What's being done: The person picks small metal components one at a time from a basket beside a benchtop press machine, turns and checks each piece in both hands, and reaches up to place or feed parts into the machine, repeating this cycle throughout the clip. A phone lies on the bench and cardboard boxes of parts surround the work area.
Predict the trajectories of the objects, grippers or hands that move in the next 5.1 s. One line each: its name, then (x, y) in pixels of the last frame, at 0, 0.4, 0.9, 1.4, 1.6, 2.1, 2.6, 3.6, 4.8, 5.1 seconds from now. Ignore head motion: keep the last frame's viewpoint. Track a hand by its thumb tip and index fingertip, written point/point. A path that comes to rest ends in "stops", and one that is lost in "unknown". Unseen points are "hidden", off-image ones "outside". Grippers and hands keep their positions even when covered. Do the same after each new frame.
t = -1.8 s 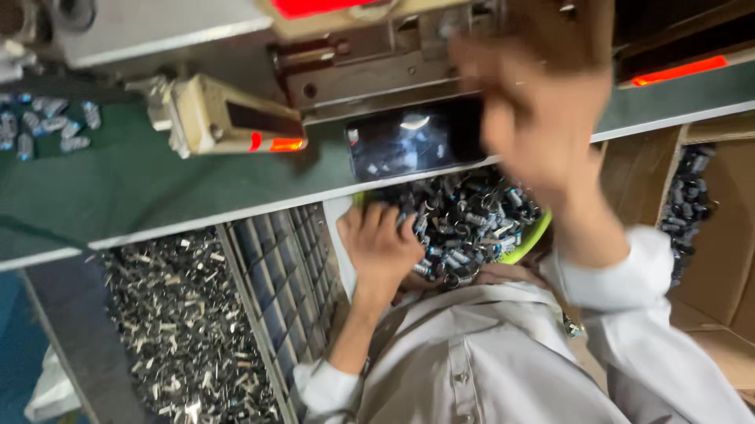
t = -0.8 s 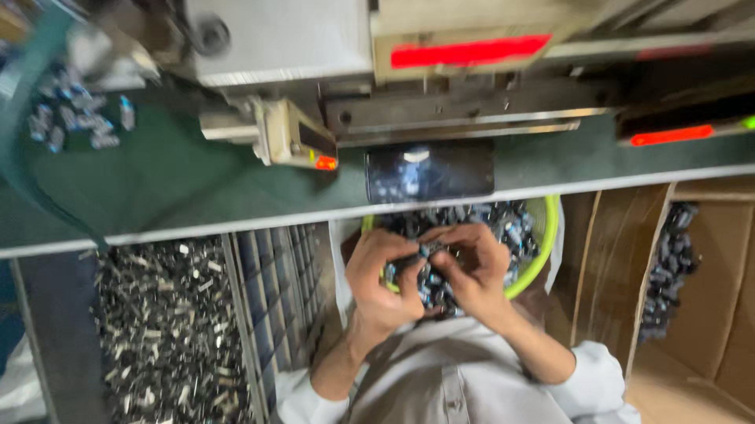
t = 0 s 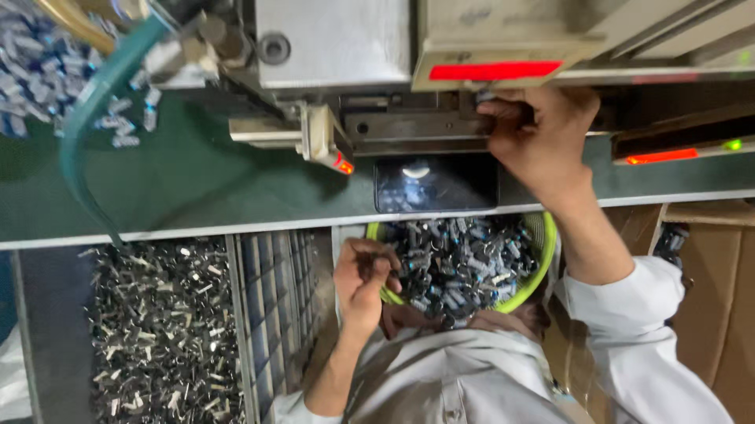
small grey-blue component: hidden (419, 269) (448, 259) (456, 250) (465, 251) hidden hidden hidden hidden hidden
left hand: (385, 257)/(378, 251) (387, 254)/(385, 245) (453, 276)/(436, 270) (427, 282)/(438, 271) (440, 293)/(455, 284) (445, 251)/(451, 245) (431, 251)/(416, 211) (438, 250)/(435, 242) (408, 258)/(414, 264) (432, 259)/(405, 231)
right hand: (502, 102)/(489, 79) (428, 272)/(424, 253) (461, 267)/(446, 246) (458, 246)/(471, 230) (475, 230)/(493, 224) (521, 46)/(523, 38) (516, 86)/(500, 64) (448, 243)/(460, 223) (498, 212)/(485, 196) (455, 256)/(450, 247)

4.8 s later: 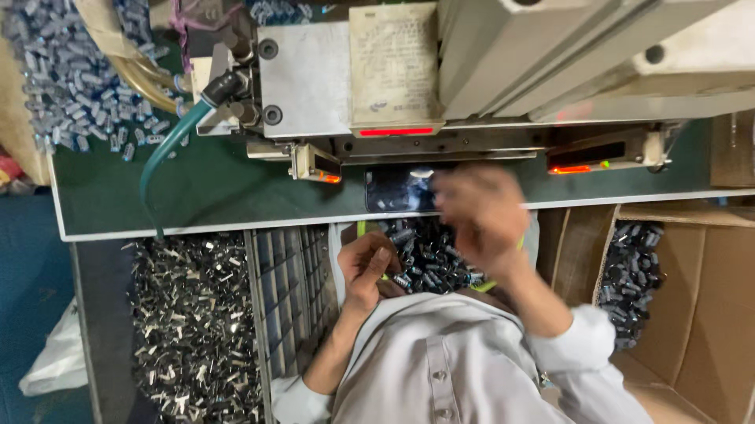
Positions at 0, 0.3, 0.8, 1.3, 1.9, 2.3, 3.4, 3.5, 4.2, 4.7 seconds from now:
small grey-blue component: hidden (405, 238) (412, 242) (477, 201) hidden hidden hidden hidden hidden hidden
bunch of metal clips: hidden hidden hidden hidden hidden hidden (346, 207) (350, 205) (328, 240) (364, 271)
left hand: (385, 249)/(393, 255) (406, 250)/(383, 226) (404, 253)/(397, 241) (254, 318)/(258, 298) (401, 259)/(396, 254) (412, 267)/(409, 260) (365, 200)/(363, 195) (365, 203)/(362, 197) (323, 239)/(340, 238) (399, 257)/(395, 249)
right hand: (457, 209)/(443, 196) (428, 248)/(423, 240) (419, 243)/(428, 230) (486, 204)/(503, 202) (462, 137)/(447, 128) (427, 259)/(425, 253) (460, 119)/(457, 116) (458, 127)/(457, 123) (414, 271)/(411, 258) (421, 254)/(412, 242)

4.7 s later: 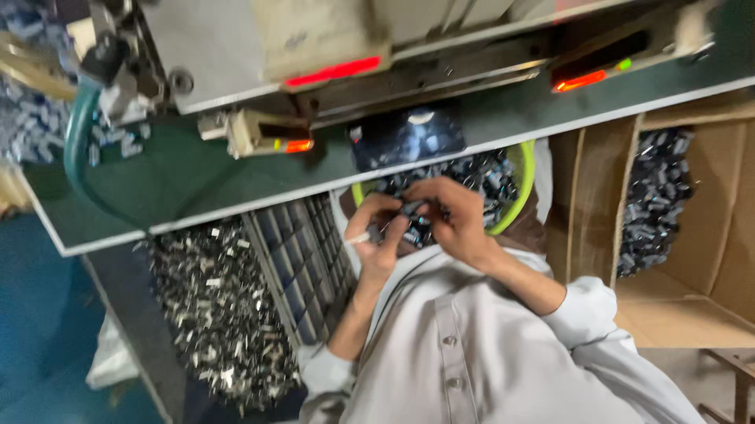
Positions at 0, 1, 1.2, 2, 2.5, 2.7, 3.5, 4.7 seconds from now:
small grey-blue component: (413, 208) (425, 50) hidden hidden hidden hidden hidden hidden
small grey-blue component: hidden hidden hidden (457, 206) (466, 183) (466, 189) hidden hidden
left hand: (402, 213)/(397, 205) (414, 239)/(410, 221) (424, 209)/(432, 200) (444, 209)/(444, 201) (451, 194)/(446, 187) (452, 200)/(451, 196) (418, 168)/(394, 187) (407, 210)/(409, 200)
right hand: (427, 204)/(414, 194) (444, 41)/(449, 43) (435, 44)/(434, 46) (470, 206)/(464, 194) (474, 185)/(485, 178) (468, 191)/(488, 175) (454, 41)/(451, 43) (420, 209)/(413, 191)

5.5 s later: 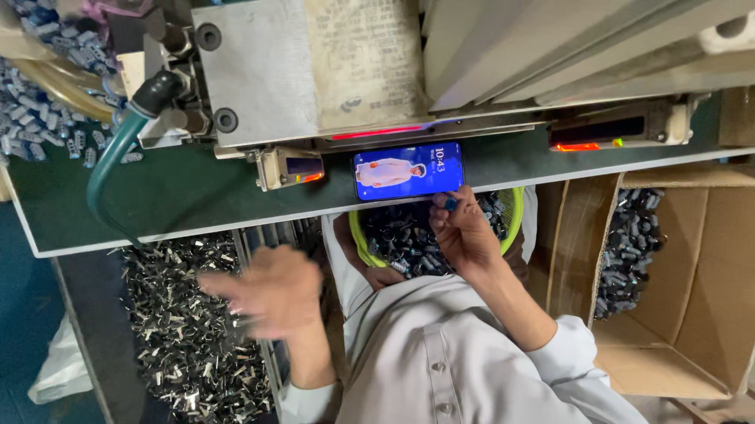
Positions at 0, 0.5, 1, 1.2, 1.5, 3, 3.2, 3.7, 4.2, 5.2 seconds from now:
small grey-blue component: (451, 204) (450, 199) (450, 192) (451, 221) (453, 246) hidden hidden hidden hidden hidden
small grey-blue component: hidden hidden hidden hidden hidden hidden (425, 257) (438, 249) (449, 237) (434, 93)
left hand: (325, 260)/(342, 257) (412, 205)/(394, 211) (416, 206)/(397, 213) (429, 231)/(416, 217) (458, 261)/(456, 238) (394, 267)/(400, 257) (403, 266)/(411, 257) (431, 257)/(421, 246) (434, 255)/(430, 244) (380, 242)/(392, 248)
right hand: (450, 201)/(456, 198) (461, 137)/(480, 115) (448, 201)/(460, 172) (453, 220)/(455, 203) (459, 240)/(461, 236) (435, 259)/(432, 250) (431, 264)/(430, 251) (443, 236)/(444, 231) (444, 239)/(465, 227) (448, 175)/(445, 165)

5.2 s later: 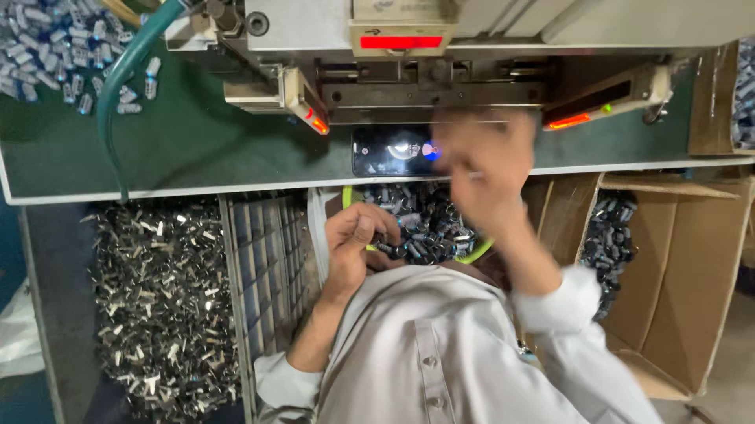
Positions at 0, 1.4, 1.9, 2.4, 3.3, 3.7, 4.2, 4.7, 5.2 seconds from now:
small grey-blue component: hidden hidden hidden hidden hidden (425, 215) (419, 229) (427, 233) (468, 164)
left hand: (373, 217)/(384, 226) (405, 403)/(446, 419) outside outside (427, 232)/(425, 212) (434, 226)/(430, 207) (419, 233)/(415, 226) (423, 248)/(423, 239) (392, 238)/(401, 236)
right hand: (445, 155)/(443, 144) (457, 66)/(458, 61) (445, 72)/(444, 69) (453, 222)/(443, 218) (455, 208)/(456, 202) (439, 215)/(442, 205) (438, 232)/(434, 223) (423, 238)/(435, 226) (474, 158)/(487, 157)

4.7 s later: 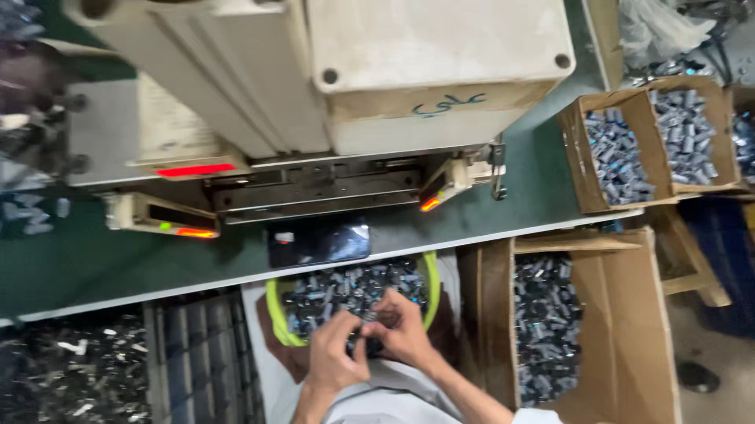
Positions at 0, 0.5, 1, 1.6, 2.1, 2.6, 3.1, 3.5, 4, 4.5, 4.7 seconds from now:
small grey-blue component: (370, 316) (387, 245) (347, 165) (344, 174) (344, 174) hidden hidden hidden hidden hidden hidden
small grey-blue component: hidden hidden hidden (339, 305) (335, 312) (337, 184) hidden hidden hidden hidden hidden
small grey-blue component: hidden hidden hidden hidden hidden hidden hidden hidden (347, 322) (351, 319) (393, 282)
left hand: (359, 334)/(357, 325) (330, 327)/(339, 324) (308, 323)/(322, 330) (333, 307)/(327, 298) (312, 328)/(313, 318) (275, 341)/(275, 317) (329, 318)/(332, 300) (350, 326)/(348, 304) (338, 321)/(331, 314) (334, 327)/(332, 318) (327, 331)/(324, 327)
right hand: (362, 322)/(372, 309) (382, 241)/(390, 240) (352, 166)/(335, 167) (365, 306)/(348, 297) (337, 319)/(353, 303) (352, 174)/(356, 182) (365, 197)/(354, 195) (396, 305)/(383, 300) (349, 329)/(353, 309) (349, 322)/(365, 311) (391, 278)/(411, 280)

